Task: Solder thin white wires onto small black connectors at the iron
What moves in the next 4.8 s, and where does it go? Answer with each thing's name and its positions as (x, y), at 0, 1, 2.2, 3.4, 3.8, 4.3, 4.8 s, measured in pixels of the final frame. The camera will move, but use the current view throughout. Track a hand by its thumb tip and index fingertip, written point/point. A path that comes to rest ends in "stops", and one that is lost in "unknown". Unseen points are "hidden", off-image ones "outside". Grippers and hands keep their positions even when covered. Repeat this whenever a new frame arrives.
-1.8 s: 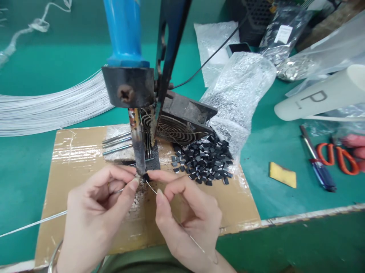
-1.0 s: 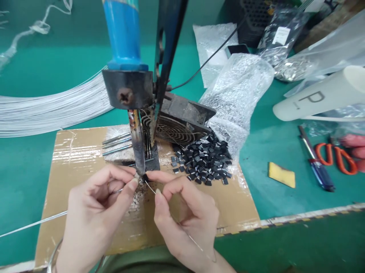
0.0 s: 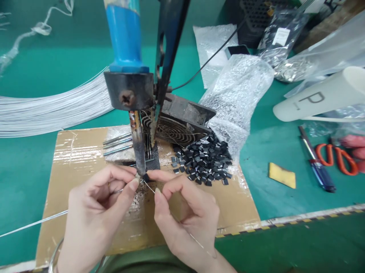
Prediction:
silver solder wire: (187, 231) (187, 221) (186, 226) stops
left hand: (134, 182)/(134, 185) (135, 181)/(135, 185) (137, 183)/(136, 184) (139, 183)/(136, 186) (139, 183)/(135, 187) (143, 182)/(137, 187) (143, 182)/(136, 186)

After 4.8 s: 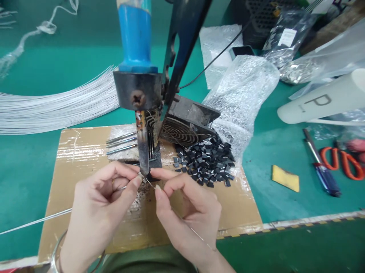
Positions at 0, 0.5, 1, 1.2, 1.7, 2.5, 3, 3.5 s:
thin white wires: (66, 211) (65, 211) (65, 211) (65, 210) (67, 210) (75, 219) (76, 233) (77, 239)
silver solder wire: (188, 226) (189, 229) (189, 227) (188, 227) (188, 226) (186, 229) (187, 241) (188, 240)
small black connector: (148, 177) (148, 177) (148, 176) (148, 177) (148, 177) (151, 197) (153, 209) (155, 211)
left hand: (146, 181)/(139, 185) (143, 182)/(139, 185) (142, 182)/(138, 185) (143, 183)/(139, 185) (143, 183)/(138, 186) (144, 201)/(143, 205) (148, 210)/(146, 217) (147, 213)/(147, 218)
right hand: (157, 192)/(162, 204) (158, 193)/(163, 206) (156, 193)/(163, 205) (155, 194)/(162, 205) (156, 193)/(162, 204) (157, 192)/(158, 208) (158, 206)/(160, 219) (158, 206)/(161, 220)

